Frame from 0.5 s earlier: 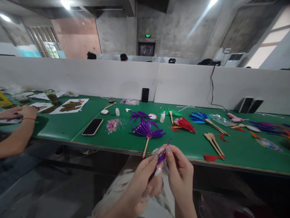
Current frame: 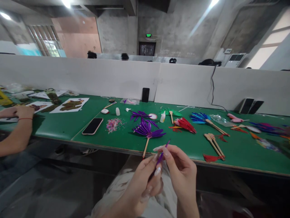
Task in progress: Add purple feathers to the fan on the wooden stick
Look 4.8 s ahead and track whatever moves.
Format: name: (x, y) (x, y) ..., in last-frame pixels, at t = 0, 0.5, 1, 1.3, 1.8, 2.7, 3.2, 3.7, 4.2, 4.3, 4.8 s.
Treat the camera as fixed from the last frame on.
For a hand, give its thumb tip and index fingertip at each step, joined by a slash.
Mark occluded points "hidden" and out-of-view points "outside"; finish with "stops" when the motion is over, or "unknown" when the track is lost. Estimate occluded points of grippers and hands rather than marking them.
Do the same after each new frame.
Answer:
left hand: (161, 155)/(160, 170) (163, 156)/(160, 170) (162, 156)/(160, 172) (161, 156)/(160, 170) (162, 156)/(160, 171) (162, 157)/(163, 156) (161, 156)/(163, 158) (155, 153)/(157, 166) (154, 156)/(158, 165) (156, 158)/(159, 166) (158, 153)/(156, 167)
right hand: (164, 150)/(161, 151) (167, 150)/(161, 152) (169, 150)/(160, 152) (164, 150)/(161, 152) (167, 150)/(160, 151) (166, 151)/(162, 154) (165, 151)/(161, 151) (164, 156)/(160, 149) stops

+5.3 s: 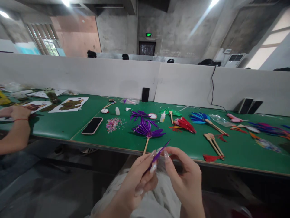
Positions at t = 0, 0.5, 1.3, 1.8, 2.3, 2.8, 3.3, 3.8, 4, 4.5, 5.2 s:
purple feather: (157, 156) (159, 157) (157, 156) (157, 155) (157, 155) (148, 150) (135, 145) (119, 137) (124, 133) (134, 114) (157, 122)
left hand: (157, 154)/(158, 166) (155, 161)/(150, 172) (157, 152)/(155, 162) (156, 153)/(154, 168) (157, 155)/(156, 167) (146, 155)/(142, 165) (137, 148)/(134, 158) (119, 133)/(118, 138) (125, 130)/(122, 128) (134, 116)/(136, 117) (140, 128)/(143, 125)
right hand: (165, 155)/(162, 154) (166, 155)/(164, 155) (163, 155)/(160, 151) (163, 153)/(159, 152) (165, 155)/(162, 155) (161, 148)/(157, 147) (122, 123)/(123, 125) (128, 125)/(125, 114) (128, 135)/(127, 128) (158, 117)/(153, 125) (151, 123)/(153, 128)

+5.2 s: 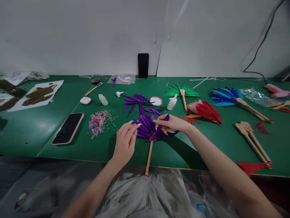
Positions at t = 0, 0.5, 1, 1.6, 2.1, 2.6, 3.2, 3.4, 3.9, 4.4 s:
purple feather: (164, 119) (159, 122) (161, 124) (162, 125) (162, 125) (161, 122) hidden hidden hidden hidden
left hand: (135, 134)/(140, 127) (150, 145)/(153, 131) (154, 148)/(156, 132) (154, 148)/(156, 132) (154, 146)/(156, 132) (152, 143)/(155, 129) (154, 147)/(156, 132) (155, 147)/(157, 131) (154, 147)/(157, 132) (154, 149)/(154, 133)
right hand: (154, 122)/(158, 128) (152, 124)/(156, 121) (165, 112)/(167, 117) (167, 118)/(166, 121) (167, 116)/(167, 119) (170, 129)/(165, 120) (164, 138)/(159, 127) (159, 142)/(156, 129) stops

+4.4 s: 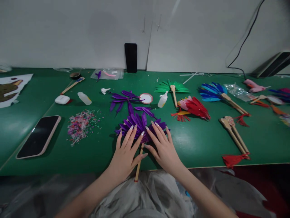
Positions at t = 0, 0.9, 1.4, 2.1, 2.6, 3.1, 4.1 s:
left hand: (144, 153)/(144, 135) (144, 152)/(145, 135) (144, 153)/(144, 136) (144, 153)/(143, 136) (144, 156)/(142, 138) (138, 143)/(136, 140) (138, 136)/(138, 130)
right hand: (147, 144)/(146, 129) (147, 148)/(145, 132) (145, 150)/(145, 133) (144, 149)/(144, 134) (146, 148)/(143, 135) stops

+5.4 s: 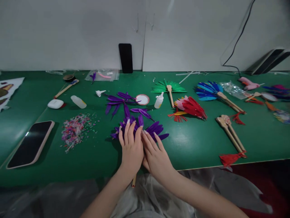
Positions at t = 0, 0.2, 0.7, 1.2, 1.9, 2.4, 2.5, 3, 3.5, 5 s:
left hand: (140, 136)/(142, 127) (140, 135)/(142, 127) (141, 136)/(143, 126) (140, 136)/(143, 125) (131, 136)/(133, 125) (129, 135)/(131, 126) (129, 135)/(130, 125) (118, 113)/(119, 107) (137, 123)/(137, 113) (144, 134)/(145, 120)
right hand: (141, 155)/(139, 139) (140, 155)/(139, 139) (141, 156)/(140, 139) (142, 155)/(140, 138) (143, 154)/(141, 137) (140, 153)/(138, 136) (142, 151)/(138, 135) (152, 116)/(152, 111) (149, 113)/(150, 116) (151, 110)/(156, 119)

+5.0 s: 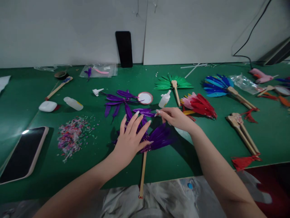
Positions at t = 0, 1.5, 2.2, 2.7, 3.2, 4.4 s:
purple feather: (149, 113) (149, 113) (153, 109) (157, 108) (157, 106) (152, 118)
left hand: (150, 139)/(150, 123) (127, 114)/(129, 111) (130, 116)/(131, 114) (139, 125)/(140, 121) (141, 126)/(141, 123) (151, 140)/(149, 136)
right hand: (157, 112)/(162, 121) (155, 118)/(160, 118) (157, 116)/(161, 118) (156, 114)/(165, 113) (160, 112)/(162, 116) (143, 134)/(155, 136)

